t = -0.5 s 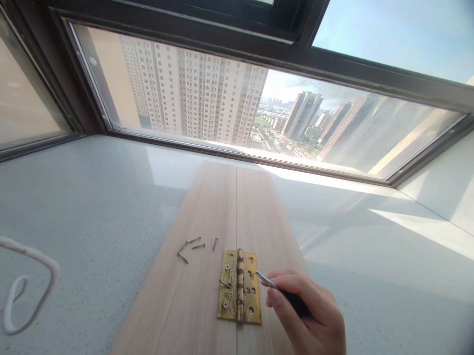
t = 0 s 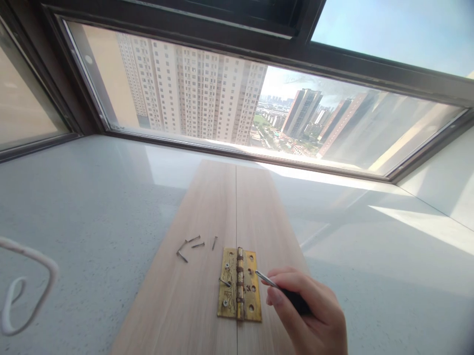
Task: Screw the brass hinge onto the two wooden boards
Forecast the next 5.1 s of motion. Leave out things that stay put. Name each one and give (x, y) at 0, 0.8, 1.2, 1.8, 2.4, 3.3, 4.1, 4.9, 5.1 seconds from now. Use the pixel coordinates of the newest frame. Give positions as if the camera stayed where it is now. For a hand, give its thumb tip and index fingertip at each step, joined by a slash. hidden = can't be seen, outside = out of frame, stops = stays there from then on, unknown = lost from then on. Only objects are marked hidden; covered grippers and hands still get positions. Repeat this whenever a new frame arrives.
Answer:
black-handled screwdriver: (284, 293) (284, 289) (285, 288) (284, 289) (284, 290) (282, 289) (286, 276) (284, 285) (284, 285)
right hand: (274, 289)/(270, 293) (273, 286)/(270, 289) (272, 285)/(271, 291) (272, 287)/(270, 293) (271, 288)/(269, 294) (270, 287)/(266, 290) (277, 271)/(280, 285) (281, 282)/(285, 301) (280, 282)/(284, 301)

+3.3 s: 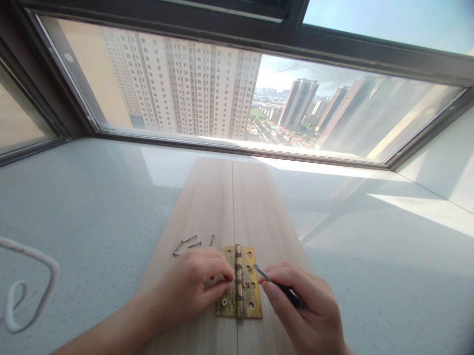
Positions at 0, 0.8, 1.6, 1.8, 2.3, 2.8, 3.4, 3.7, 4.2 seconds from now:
black-handled screwdriver: (278, 286) (285, 271) (282, 280) (283, 280) (285, 269) (284, 269) (275, 277) (251, 267) (245, 277)
left hand: (230, 282)/(232, 287) (230, 284)/(226, 290) (223, 280)/(223, 287) (223, 280)/(224, 287) (222, 280)/(222, 286) (224, 278)/(224, 287) (226, 281)/(227, 287) (227, 281)/(230, 289) (227, 283)/(231, 291)
right hand: (266, 284)/(262, 288) (275, 266)/(279, 280) (279, 277)/(284, 296) (278, 277)/(283, 296) (281, 266)/(285, 279) (278, 265)/(282, 279) (271, 272)/(271, 286) (253, 270)/(253, 281) (249, 275)/(250, 290)

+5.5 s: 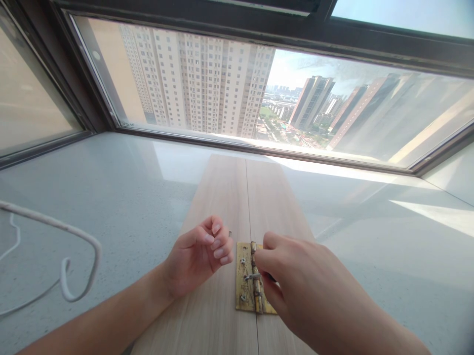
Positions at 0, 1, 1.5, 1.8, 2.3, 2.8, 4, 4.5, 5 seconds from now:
black-handled screwdriver: (264, 276) (265, 276) (258, 278) (259, 272) (262, 262) (262, 264) stops
left hand: (217, 242)/(213, 236) (242, 283)/(242, 276) (254, 282)/(252, 287) (248, 282)/(248, 289) (249, 290)/(250, 283) (243, 280)/(248, 281) (246, 281)/(244, 288) (248, 278)/(245, 290) (248, 275)/(243, 290)
right hand: (274, 275)/(273, 289) (273, 276)/(273, 291) (269, 282)/(266, 292) (266, 290)/(251, 288) (272, 273)/(260, 283) (267, 268)/(266, 285) (263, 272)/(268, 287) stops

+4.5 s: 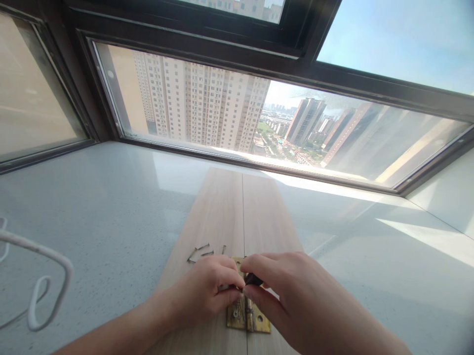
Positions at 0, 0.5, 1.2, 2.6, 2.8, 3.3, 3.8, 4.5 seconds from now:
right hand: (256, 289)/(260, 304) (257, 288)/(260, 302) (255, 289)/(260, 303) (243, 283)/(260, 290) (246, 290)/(259, 290) (247, 287)/(260, 292) (246, 290)/(261, 295) (247, 295)/(258, 294)

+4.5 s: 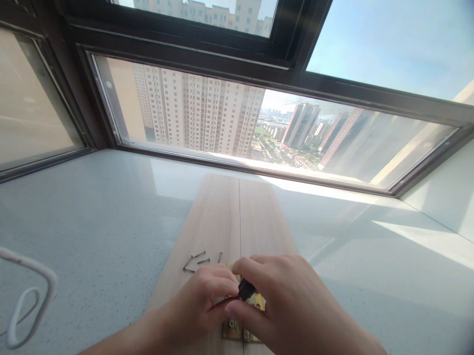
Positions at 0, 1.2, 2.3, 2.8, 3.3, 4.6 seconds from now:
left hand: (243, 301)/(231, 318) (240, 301)/(233, 322) (236, 301)/(231, 316) (236, 301)/(234, 313) (247, 305)/(240, 318) (243, 299)/(232, 320)

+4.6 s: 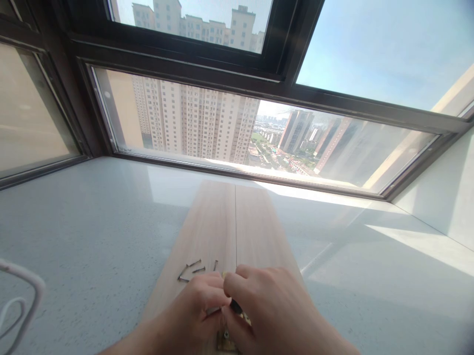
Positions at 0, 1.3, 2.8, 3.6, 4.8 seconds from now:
black-handled screwdriver: (236, 307) (232, 302) (234, 292) (236, 303) (232, 299)
right hand: (234, 311)/(238, 312) (227, 308)/(241, 309) (227, 298)/(242, 301) (228, 308)/(234, 306) (229, 314)/(235, 309)

